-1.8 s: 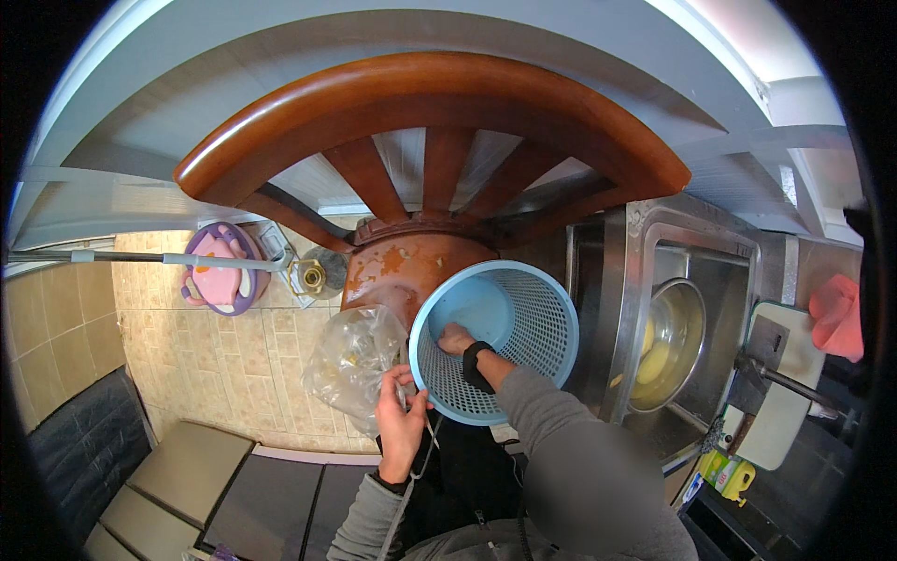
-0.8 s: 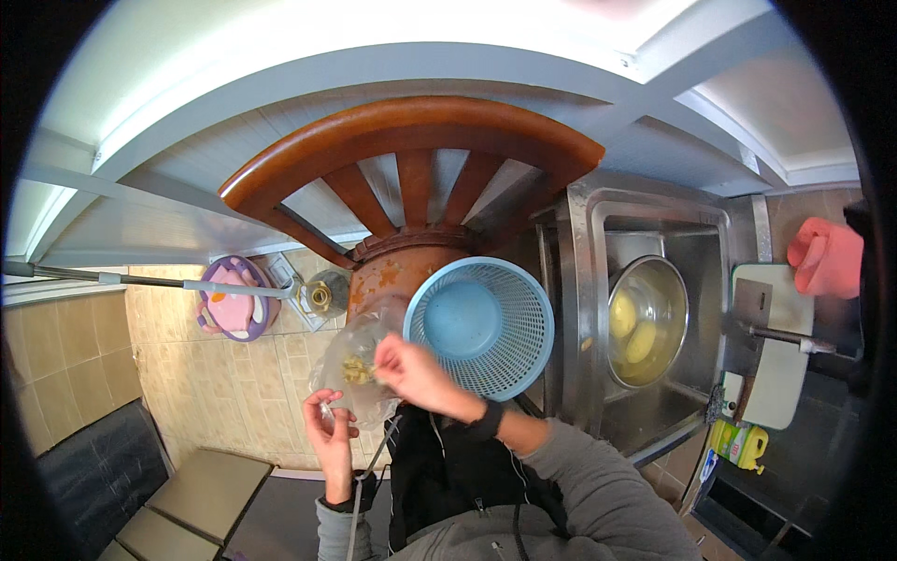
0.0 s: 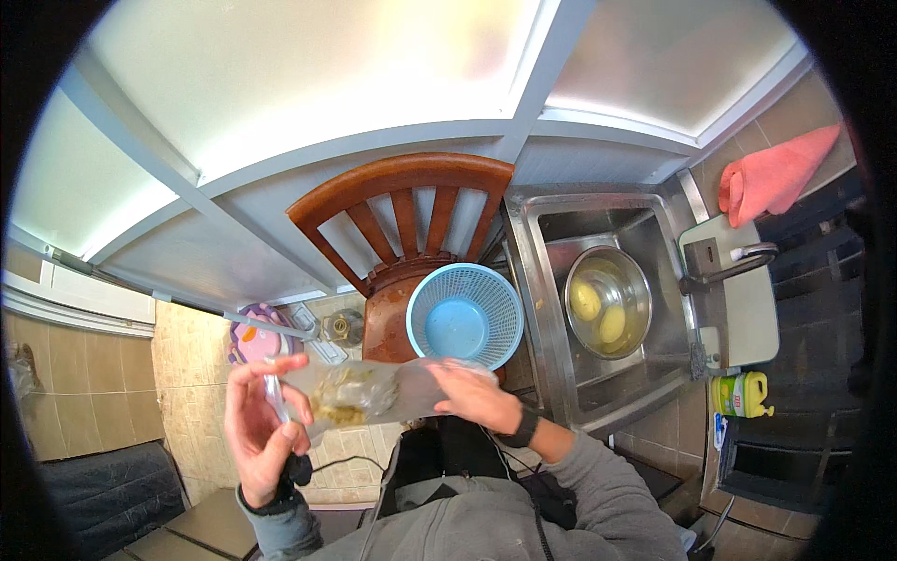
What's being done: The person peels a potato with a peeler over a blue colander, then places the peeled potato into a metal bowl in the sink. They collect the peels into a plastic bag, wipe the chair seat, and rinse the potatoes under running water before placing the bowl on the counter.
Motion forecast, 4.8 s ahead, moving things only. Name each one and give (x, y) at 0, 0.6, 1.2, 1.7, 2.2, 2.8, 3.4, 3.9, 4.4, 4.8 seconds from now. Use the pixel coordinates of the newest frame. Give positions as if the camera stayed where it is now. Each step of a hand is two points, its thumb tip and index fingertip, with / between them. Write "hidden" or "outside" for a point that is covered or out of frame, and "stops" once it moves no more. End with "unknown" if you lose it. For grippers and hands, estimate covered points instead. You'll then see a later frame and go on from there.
blue plastic basket: (465, 318) (465, 318) (457, 318) (451, 338) (484, 472) (551, 434) (567, 426) stops
clear plastic bag for peels: (376, 391) (459, 323) (469, 303) (466, 339) (494, 474) (554, 435) (566, 427) stops
handful of potato peels: (341, 398) (462, 328) (463, 314) (451, 339) (479, 476) (544, 435) (553, 424) hidden hidden hidden
left hand: (294, 416)/(270, 359) (400, 303)/(410, 283) (429, 274)/(436, 247) (399, 319)/(425, 281) (403, 377)/(413, 356) (327, 390)/(323, 363) (359, 365)/(357, 347) (403, 335)/(408, 320) (464, 350)/(468, 342) (471, 370)/(473, 357)
right hand: (439, 406)/(428, 362) (500, 359)/(514, 323) (490, 318)/(509, 328) (480, 376)/(494, 370) (504, 502)/(508, 496) (533, 460)/(532, 464) (525, 440)/(521, 442) outside outside outside

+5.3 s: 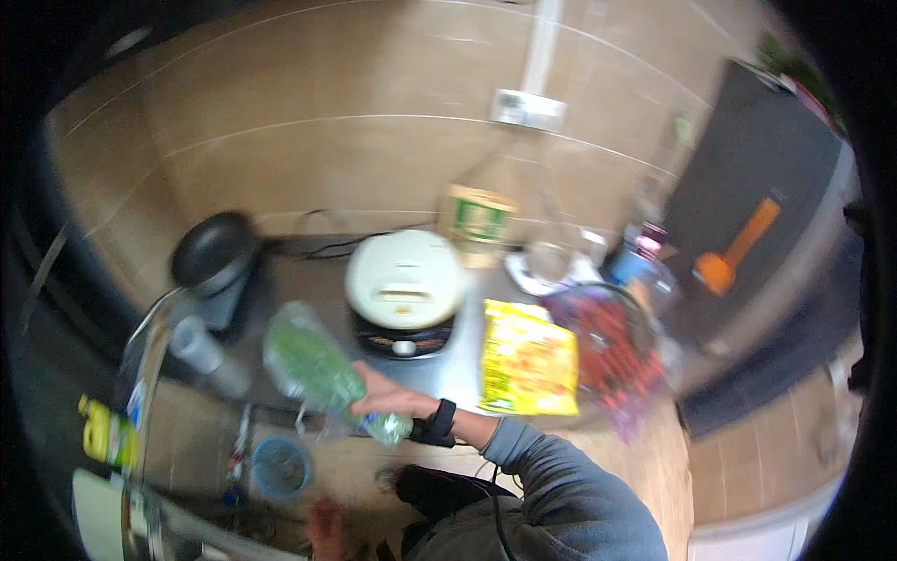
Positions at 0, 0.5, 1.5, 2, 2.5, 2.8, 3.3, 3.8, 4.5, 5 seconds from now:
bag of green vegetables: (325, 373) (578, 406) (726, 343) (791, 313) (741, 189) (771, 208) (784, 217) hidden hidden hidden
refrigerator door: (785, 316) (785, 316) (817, 285) (849, 341) (846, 317) (832, 304) (828, 336) (803, 317) hidden hidden
left hand: (333, 514)/(323, 499) (562, 442)/(537, 409) (725, 350)/(709, 327) (790, 308)/(780, 295) (750, 174)/(737, 170) (780, 229)/(767, 205) (724, 406)/(718, 394) (600, 520)/(589, 512) (558, 546)/(545, 548) (516, 559)/(506, 557)
right hand: (355, 410)/(341, 369) (582, 485)/(579, 422) (758, 327)/(760, 321) (796, 437)/(812, 430) (794, 393)/(797, 391) (766, 346)/(770, 340) (780, 377)/(790, 374) (713, 370)/(717, 361) (697, 275)/(693, 266) (714, 313)/(707, 303)

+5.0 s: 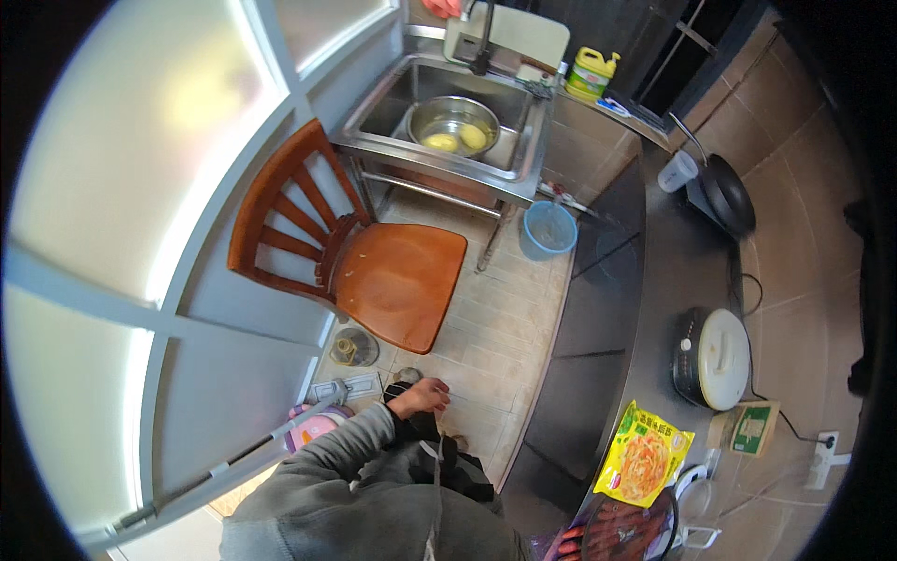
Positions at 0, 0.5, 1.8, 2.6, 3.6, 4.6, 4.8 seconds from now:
gray-brown cleaning cloth: hidden outside (399, 242) (393, 271) (375, 315) (446, 283) (431, 318)
left hand: (447, 398)/(447, 391) (418, 344)/(424, 345) (333, 334)/(336, 329) (339, 334)/(340, 325) (343, 337)/(344, 326) (354, 346)/(357, 336) (363, 350)/(370, 340)
right hand: outside outside (388, 253)/(377, 235) (402, 268)/(390, 259) (384, 319)/(377, 312) (447, 294)/(443, 281) (428, 333)/(424, 320)

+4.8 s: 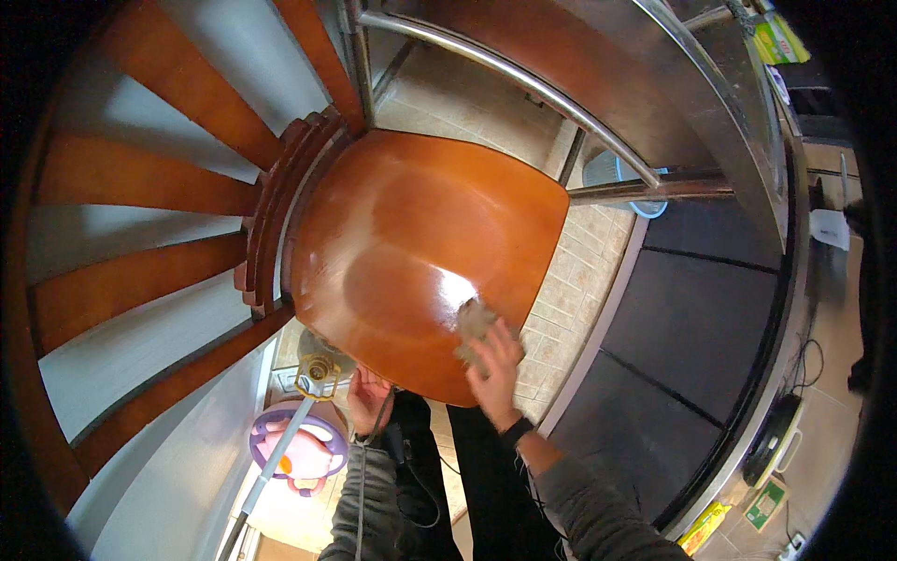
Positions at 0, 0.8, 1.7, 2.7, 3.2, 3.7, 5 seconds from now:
gray-brown cleaning cloth: (481, 331) (630, 375) (770, 373) (743, 41) (699, 21) hidden outside
metal bowl with peeled potatoes: outside outside outside outside (536, 38) (498, 46) outside
left hand: (353, 371)/(362, 352) (291, 387)/(314, 364) (750, 223)/(764, 179) (523, 5)/(506, 16) (455, 38)/(426, 33) (397, 38)/(371, 48) outside
right hand: (475, 362)/(470, 341) (638, 392)/(630, 354) (770, 386)/(770, 367) (753, 26)/(731, 17) outside unknown

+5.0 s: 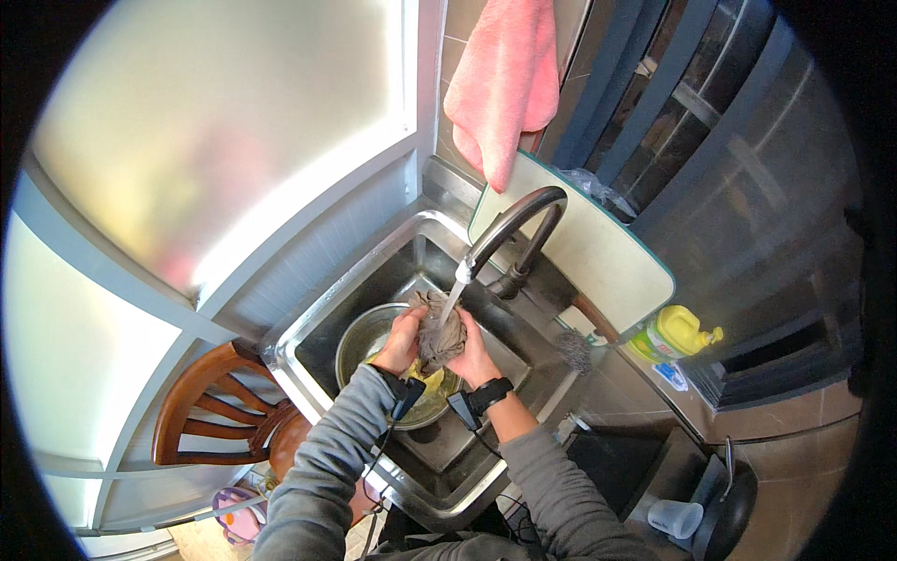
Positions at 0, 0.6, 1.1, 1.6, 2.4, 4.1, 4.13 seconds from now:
gray-brown cleaning cloth: (439, 331) (425, 341) (438, 342) (470, 343) (436, 341) (425, 332) (425, 333)
left hand: (423, 308)/(436, 304) (408, 342)/(404, 322) (412, 341)/(409, 331) (460, 346)/(452, 338) (423, 341)/(417, 320) (404, 354)/(401, 318) (413, 353)/(409, 317)
right hand: (457, 309)/(437, 306) (433, 323)/(431, 325) (464, 312)/(461, 322) (488, 323)/(468, 324) (449, 320)/(449, 315) (442, 326)/(433, 318) (438, 327)/(430, 319)

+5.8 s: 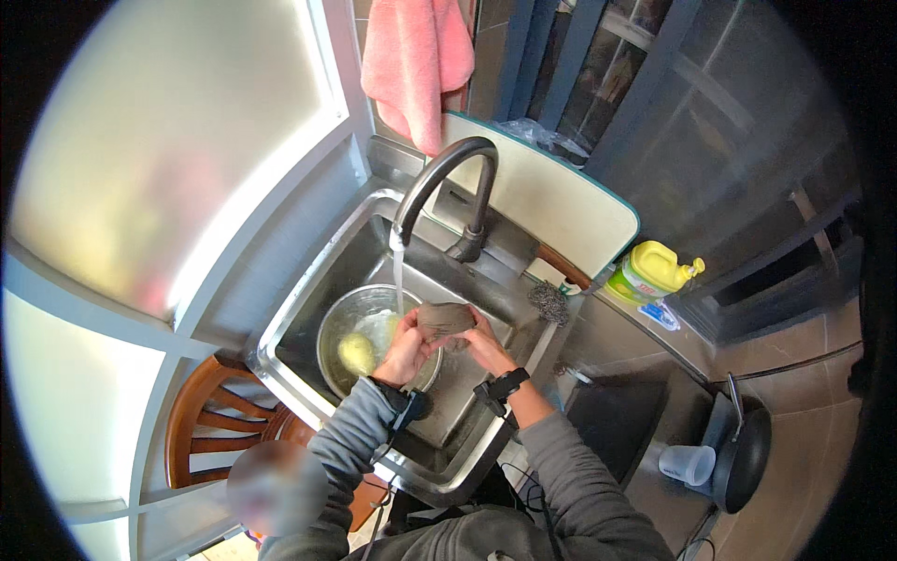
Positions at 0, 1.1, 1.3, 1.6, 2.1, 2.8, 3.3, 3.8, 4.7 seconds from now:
gray-brown cleaning cloth: (444, 323) (468, 320) (437, 310) (405, 321) (405, 323) (410, 309) (377, 311) (373, 319) (415, 347)
left hand: (437, 328)/(441, 312) (476, 347)/(467, 326) (425, 314)/(425, 297) (386, 296)/(393, 295) (385, 301)/(384, 302) (383, 308)/(391, 284) (370, 318)/(372, 296) (363, 330)/(367, 308) (424, 367)/(427, 371)
right hand: (448, 331)/(452, 308) (451, 302)/(458, 309) (433, 299)/(447, 295) (408, 310)/(412, 307) (415, 300)/(412, 303) (420, 301)/(422, 303) (481, 267)/(476, 276) (370, 343)/(382, 312) (432, 357)/(413, 311)

